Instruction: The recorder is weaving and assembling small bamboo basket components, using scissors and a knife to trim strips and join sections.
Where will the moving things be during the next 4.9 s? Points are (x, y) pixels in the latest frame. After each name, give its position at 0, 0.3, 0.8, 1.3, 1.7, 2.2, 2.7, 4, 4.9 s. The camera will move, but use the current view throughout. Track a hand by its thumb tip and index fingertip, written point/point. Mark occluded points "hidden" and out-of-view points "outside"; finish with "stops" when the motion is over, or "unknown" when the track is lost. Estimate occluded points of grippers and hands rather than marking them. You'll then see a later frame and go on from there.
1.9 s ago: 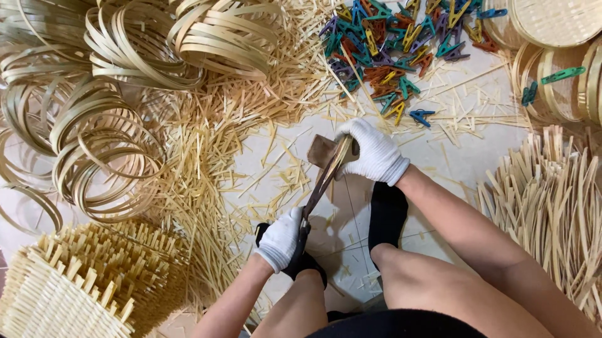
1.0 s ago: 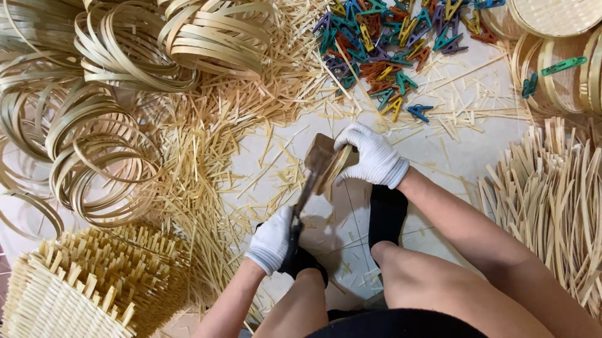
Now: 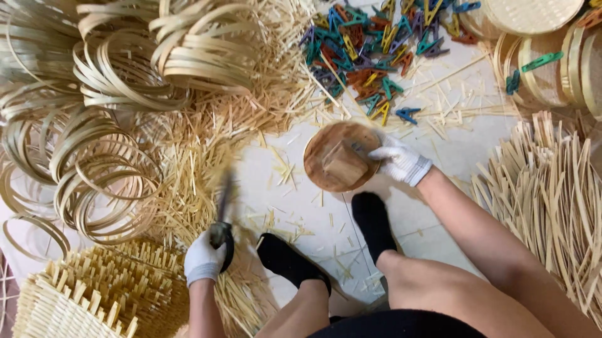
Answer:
black-handled scissors: (222, 222) (210, 214) stops
round wooden mold with block handle: (342, 158) (320, 179) (314, 193) (314, 194) (311, 189) (202, 163) stops
small round woven bamboo tray: (325, 130) (305, 160) hidden hidden hidden (312, 193) (309, 199) (314, 182) (308, 191)
left hand: (227, 243)/(217, 234) (268, 191)/(271, 178) (288, 177)/(294, 176) (286, 172)/(294, 174) (322, 210)/(332, 186) (228, 167)/(187, 150) (280, 195)/(280, 194) (281, 174)/(280, 168) (279, 174)/(278, 170)
right hand: (371, 155)/(358, 130) (341, 167)/(326, 153) (321, 167)/(321, 170) (320, 163)/(315, 163) (319, 161)/(321, 159) (320, 164)/(319, 161) (284, 176)/(287, 172) (329, 156)/(333, 155) (317, 167)/(324, 163)

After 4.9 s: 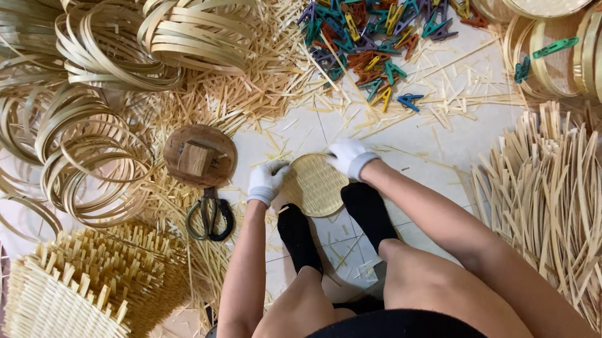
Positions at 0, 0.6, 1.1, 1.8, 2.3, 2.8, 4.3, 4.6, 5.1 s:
small round woven bamboo tray: (315, 185) (324, 172) (315, 164) (319, 173) (320, 178) (323, 179) (325, 185) stops
long thin bamboo strip: hidden hidden hidden (565, 209) (427, 102) (427, 93) (372, 162) (359, 157) (399, 165)
blue clothespin: (409, 100) (409, 100) (409, 100) (409, 100) (409, 100) (409, 100) hidden (375, 111) (334, 139)
left hand: (287, 167)/(285, 163) (298, 172)/(291, 163) (291, 171)/(285, 167) (292, 178)/(285, 173) (289, 175)/(286, 171) (290, 180)/(289, 168) (303, 169)/(295, 172) stops
right hand: (325, 160)/(332, 157) (350, 147)/(352, 141) (519, 212)/(537, 210) (466, 142)/(462, 125) (335, 143)/(334, 139) (327, 146)/(328, 143) (396, 118)/(402, 99) (380, 122)/(380, 107) (311, 156)/(306, 151)

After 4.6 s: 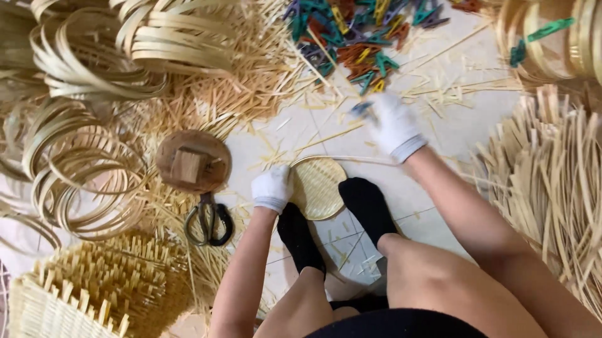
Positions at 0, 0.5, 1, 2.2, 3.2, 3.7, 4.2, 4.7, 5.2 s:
small round woven bamboo tray: (316, 188) (314, 192) (319, 166) (317, 186) (315, 183) (313, 183) (310, 178) (316, 187) (314, 185)
long thin bamboo strip: (348, 157) (388, 163) (340, 61) (386, 161) (307, 155) (306, 153) (293, 151) (302, 162) (306, 155)
blue clothespin: (359, 110) (321, 141) (287, 169) (308, 216) (339, 210) (338, 209) (338, 169) hidden hidden
left hand: (291, 172)/(285, 177) (289, 174)/(284, 176) (287, 182)/(287, 182) (291, 193)/(288, 195) (288, 186)/(280, 169) (298, 161)/(294, 157) (283, 180)/(276, 178) (287, 198)/(286, 166) (291, 175)/(295, 161)
right hand: (365, 121)/(364, 106) (298, 160)/(294, 156) (293, 140)/(292, 140) (313, 162)/(311, 155) (323, 159)/(328, 152) (323, 155)/(322, 149) (305, 142)/(312, 137) (321, 159)/(319, 154) (313, 157)/(317, 150)

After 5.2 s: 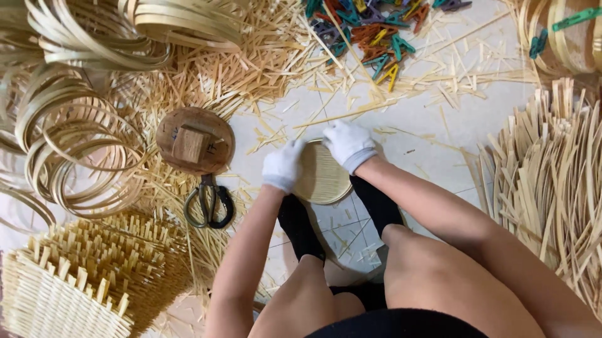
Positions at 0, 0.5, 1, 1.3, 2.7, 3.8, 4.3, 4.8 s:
long thin bamboo strip: (315, 140) (305, 149) hidden hidden hidden hidden hidden hidden
left hand: (298, 160)/(304, 146) (297, 163)/(295, 158) (299, 152)/(295, 155) (296, 163)/(294, 156) (300, 157)/(300, 152) unknown
right hand: (323, 143)/(327, 136) (319, 145)/(319, 142) (316, 146)/(317, 145) (317, 145)/(316, 146) (316, 150)/(312, 146) (429, 54)/(421, 46) (576, 66)/(558, 60) (451, 32)/(433, 5)

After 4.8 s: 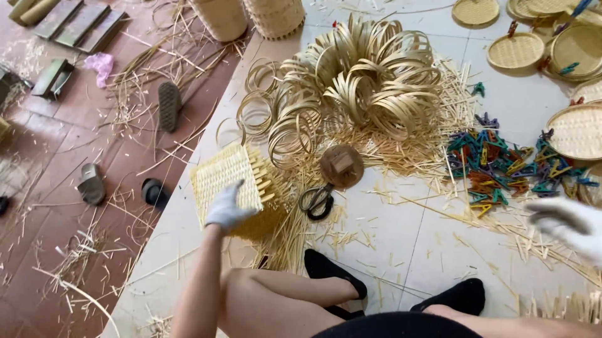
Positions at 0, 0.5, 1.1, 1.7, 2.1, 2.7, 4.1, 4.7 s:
square woven bamboo mat: (226, 183) (217, 195) (205, 192) (227, 189) (233, 183) (249, 181) (382, 161) (473, 145)
left hand: (255, 213)/(241, 181) (258, 221)/(241, 191) (224, 192)/(216, 193) (240, 199)/(191, 204) (241, 196)/(203, 200) (231, 184)/(222, 174) (333, 173)/(337, 164) (319, 186)/(318, 171)
right hand: (524, 224)/(519, 209) (494, 239)/(499, 222) (473, 231)/(478, 215) (483, 222)/(489, 207) (479, 228)/(486, 213) (497, 228)/(502, 219) (468, 210)/(449, 173) (507, 160)/(506, 146)

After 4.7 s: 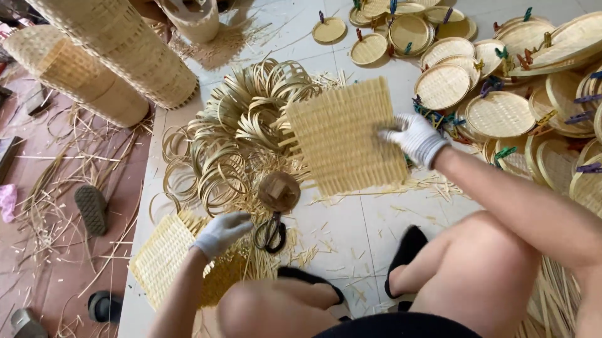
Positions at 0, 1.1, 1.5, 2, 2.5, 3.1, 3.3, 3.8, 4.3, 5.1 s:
round wooden mold with block handle: (278, 192) (282, 170) (345, 199) (346, 199) (345, 200) (345, 183) hidden hidden hidden hidden
square woven bamboo mat: (346, 137) (346, 227) (344, 227) (343, 221) (342, 221) (348, 178) (333, 187) (344, 201) (346, 208) (345, 208)
left hand: (254, 228)/(251, 215) (290, 183)/(268, 172) (349, 214)/(335, 194) (349, 214)/(338, 197) (349, 214)/(336, 198) (282, 185)/(277, 183) (277, 186)/(277, 181) (337, 213)/(343, 199) (335, 205)/(327, 181) (334, 205)/(327, 186)
right hand: (378, 136)/(374, 125) (368, 226)/(366, 222) (371, 219)/(369, 221) (368, 216)/(365, 218) (368, 215)/(365, 217) (361, 195)/(360, 192) (357, 194)/(341, 186) (367, 215)/(350, 208) (356, 209)/(352, 177) (357, 210)/(350, 183)

